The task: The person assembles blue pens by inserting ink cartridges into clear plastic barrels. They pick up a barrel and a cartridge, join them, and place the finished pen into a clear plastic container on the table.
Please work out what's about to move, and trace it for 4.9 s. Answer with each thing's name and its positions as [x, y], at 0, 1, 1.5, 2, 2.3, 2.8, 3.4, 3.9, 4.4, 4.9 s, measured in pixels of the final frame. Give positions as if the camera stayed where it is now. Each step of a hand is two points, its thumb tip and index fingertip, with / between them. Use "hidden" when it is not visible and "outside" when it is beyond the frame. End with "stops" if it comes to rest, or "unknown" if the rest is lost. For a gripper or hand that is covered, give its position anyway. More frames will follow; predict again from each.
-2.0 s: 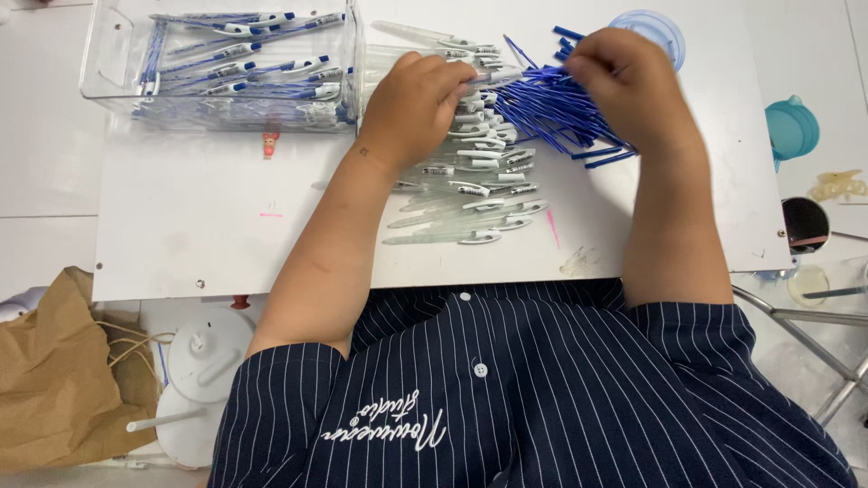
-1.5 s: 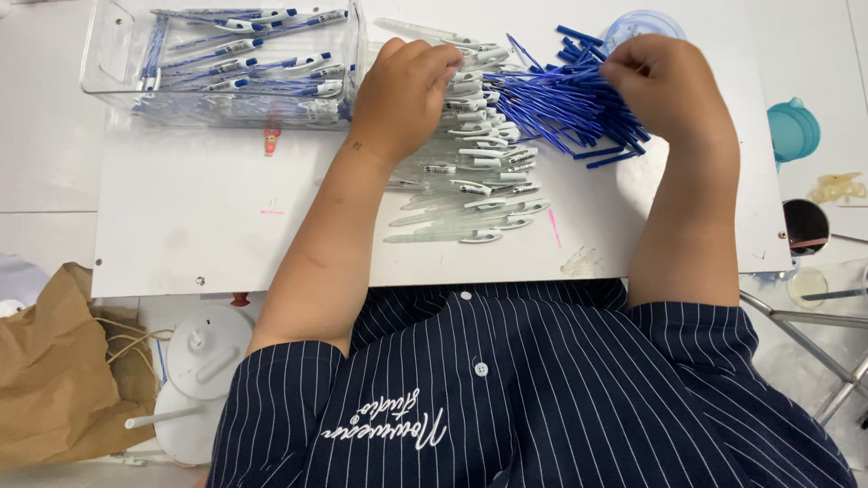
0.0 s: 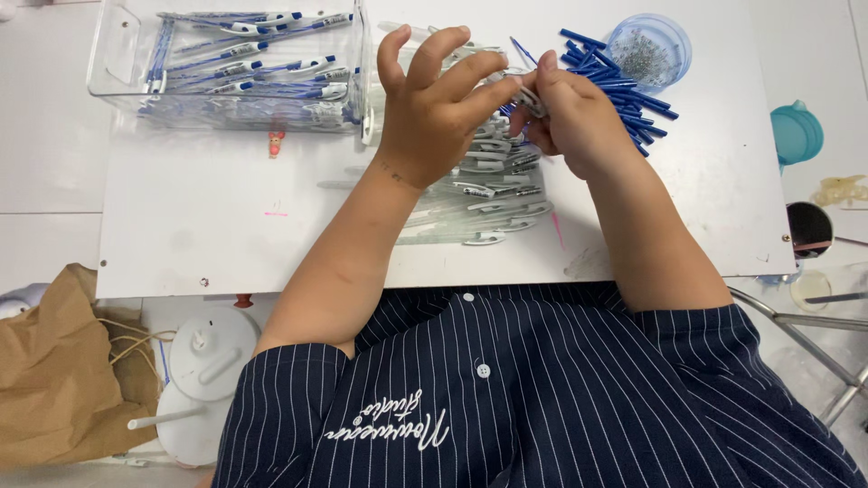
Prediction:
clear pen with white clip: [285, 69] [280, 73] [473, 71] [490, 103] [490, 96] [462, 87] [471, 86] [458, 74] [486, 89] [463, 82]
left hand: [493, 74]/[517, 83] [296, 73]/[313, 69] [481, 69]/[498, 54] [485, 112]/[510, 89] [482, 107]/[510, 79] [456, 101]/[477, 71] [452, 93]/[489, 73] [442, 81]/[477, 60] [461, 99]/[500, 78] [448, 94]/[477, 64]
right hand: [546, 52]/[512, 97] [623, 42]/[604, 60] [552, 69]/[545, 53] [542, 75]/[541, 81] [554, 55]/[556, 82] [639, 59]/[647, 90] [571, 78]/[570, 86] [605, 92]/[600, 91] [536, 85]/[531, 109] [652, 46]/[650, 38]

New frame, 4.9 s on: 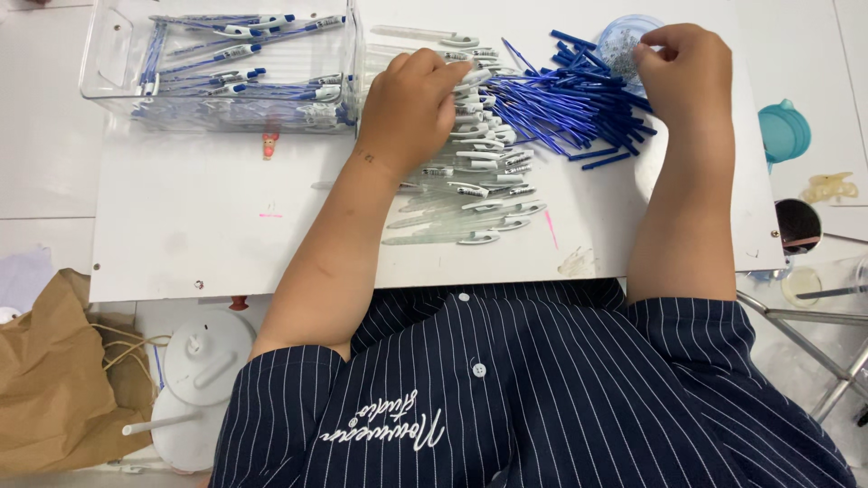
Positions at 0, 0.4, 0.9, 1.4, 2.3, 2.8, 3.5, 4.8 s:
clear pen with white clip: [293, 30] [293, 30] [294, 55] [475, 52] [486, 84] [448, 67] [469, 81] [468, 79]
blue pen plunger: hidden hidden hidden [551, 41] [550, 72] [617, 39] hidden hidden
thin blue ink cartridge: hidden hidden hidden hidden hidden [535, 45] [546, 70] hidden
left hand: [440, 96]/[468, 66] [378, 55]/[401, 23] [281, 57]/[301, 59] [450, 68]/[477, 47] [466, 95]/[484, 78] [435, 78]/[451, 62] [451, 88]/[469, 74] [464, 88]/[464, 89]
right hand: [640, 48]/[639, 40] [651, 43]/[647, 50] [618, 62]/[617, 66] [559, 63]/[557, 46] [551, 61]/[561, 75] [657, 17]/[644, 46] [585, 56]/[577, 74] [562, 78]/[565, 72]

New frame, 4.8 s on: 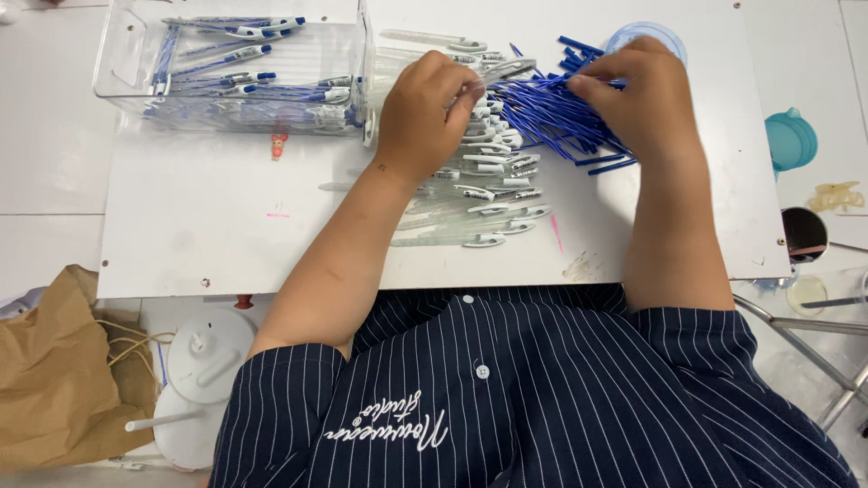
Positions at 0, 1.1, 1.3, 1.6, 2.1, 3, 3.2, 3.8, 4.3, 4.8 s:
clear pen with white clip: [486, 76] [478, 86] [450, 80] [442, 69] hidden hidden hidden hidden hidden hidden
clear pen with white clip: [248, 22] [248, 22] [248, 22] [248, 22] [242, 23] [515, 93] [510, 109] [499, 81] [486, 75] [476, 67]
blue pen plunger: hidden hidden hidden hidden hidden hidden hidden [557, 70] [577, 55] [635, 53]
left hand: [476, 88]/[475, 89] [431, 81]/[478, 72] [416, 95]/[435, 79] [414, 104]/[429, 98] [266, 28]/[277, 18] [522, 86]/[540, 31] [523, 90]/[535, 54] [490, 93]/[479, 106] [483, 84]/[479, 95] [466, 78]/[463, 89]
right hand: [573, 79]/[576, 73] [578, 46]/[581, 77] [592, 43]/[611, 88] [592, 49]/[603, 87] [612, 44]/[611, 72] [534, 100]/[531, 70] [522, 108]/[520, 108] [565, 67]/[558, 70] [611, 44]/[600, 67] [673, 46]/[658, 66]

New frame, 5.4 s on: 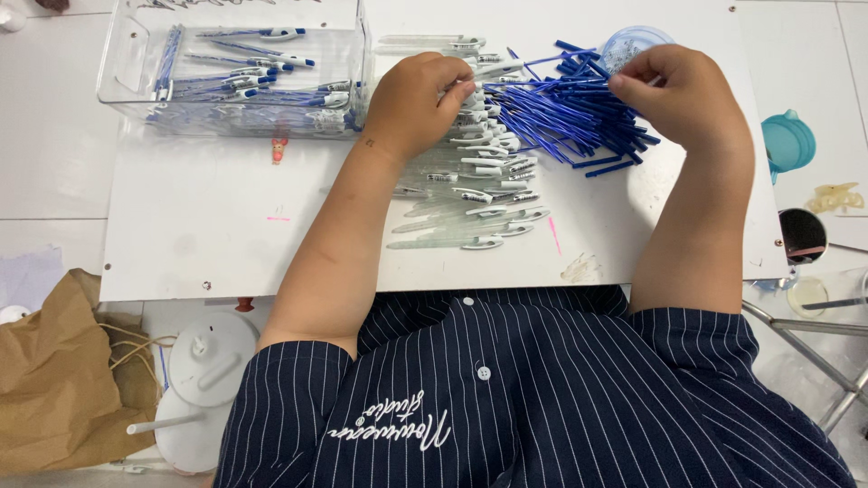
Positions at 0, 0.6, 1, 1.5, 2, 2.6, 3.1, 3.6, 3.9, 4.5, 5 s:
clear pen with white clip: [472, 75] [465, 67] [484, 75] [472, 58] [485, 75] [440, 87] hidden hidden hidden hidden hidden
clear pen with white clip: [252, 33] [252, 33] [252, 33] [252, 33] [252, 33] [252, 33] [257, 25] [261, 19] [475, 85] [473, 111] [438, 87]
blue pen plunger: hidden hidden hidden hidden hidden hidden hidden [302, 9] [375, 43] [513, 106] [590, 47]
thin blue ink cartridge: [542, 60] [580, 55] hidden hidden hidden hidden hidden hidden hidden hidden hidden
left hand: [467, 85]/[466, 92] [460, 75]/[461, 81] [484, 91]/[484, 84] [471, 74]/[472, 81] [483, 91]/[483, 90] [472, 87]/[448, 87] [336, 19]/[332, 5] [297, 26]/[296, 14] [493, 91]/[498, 75] [481, 122]/[489, 101] [449, 96]/[456, 76]
right hand: [617, 80]/[616, 83] [647, 46]/[636, 60] [593, 65]/[581, 77] [582, 85]/[584, 92] [577, 73]/[571, 81] [676, 63]/[677, 83] [672, 54]/[663, 71] [630, 59]/[624, 60] [523, 99]/[519, 88] [517, 103]/[515, 106] [626, 43]/[613, 61]

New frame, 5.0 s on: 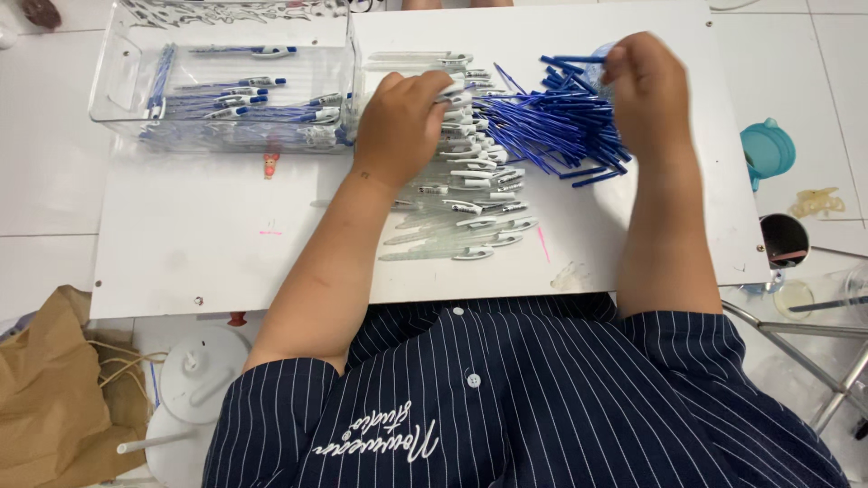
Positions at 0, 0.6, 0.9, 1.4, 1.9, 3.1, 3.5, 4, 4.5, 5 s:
clear pen with white clip: [434, 100] [440, 100] [464, 119] [486, 128] [430, 100] [436, 88] [436, 94] hidden hidden hidden
clear pen with white clip: hidden hidden hidden hidden [237, 84] [237, 84] [237, 84] [233, 84] [317, 97] [459, 118]
left hand: [444, 108]/[451, 89] [438, 104]/[462, 81] [447, 119]/[476, 109] [457, 104]/[481, 125] [415, 89]/[440, 93] [445, 100]/[457, 74] [448, 112]/[450, 84] [255, 78]/[272, 68] [347, 0]/[367, 5] [478, 122]/[487, 94]
right hand: [615, 56]/[603, 73] [602, 102]/[598, 103] [533, 114]/[526, 102] [498, 139]/[498, 139] [561, 99]/[550, 86] [666, 25]/[624, 34] [696, 18]/[642, 39] [645, 41]/[645, 79] [597, 45]/[589, 34] [513, 102]/[502, 92]

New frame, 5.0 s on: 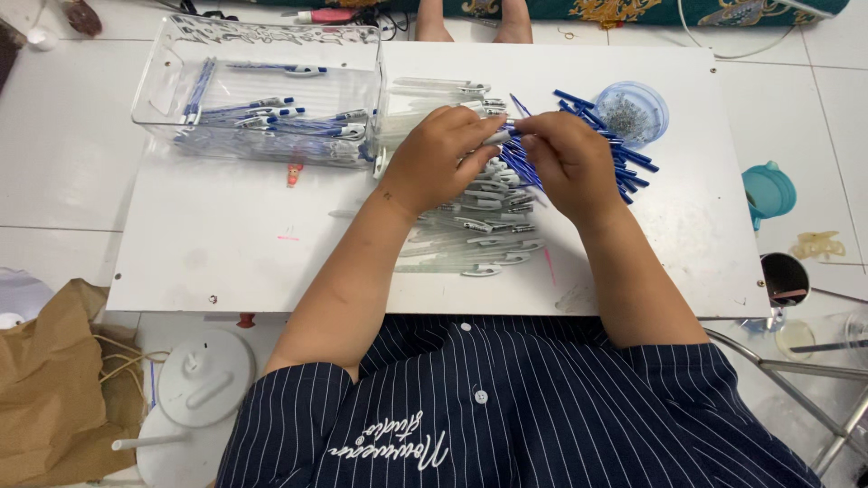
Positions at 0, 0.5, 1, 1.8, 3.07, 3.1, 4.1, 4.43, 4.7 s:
clear pen with white clip: [481, 141] [491, 149] [474, 124] [474, 122] [488, 134] [483, 134] [523, 152] stops
blue pen plunger: [517, 131] [525, 139] [594, 97] hidden hidden hidden hidden hidden hidden
thin blue ink cartridge: hidden hidden [532, 111] [533, 102] [598, 107] [600, 107] hidden hidden hidden
left hand: [496, 147]/[506, 122] [504, 157]/[511, 139] [483, 139]/[502, 113] [467, 132]/[500, 109] [485, 148]/[509, 131] [484, 147]/[507, 128] [495, 146]/[522, 146] [502, 146]/[520, 153] [506, 147]/[519, 157]
right hand: [529, 130]/[520, 121] [531, 133]/[527, 135] [632, 86]/[613, 104] [638, 111]/[630, 129] [614, 105]/[609, 126] [625, 101]/[620, 127] [527, 129]/[510, 159] [520, 137]/[505, 163] [520, 136]/[507, 165]

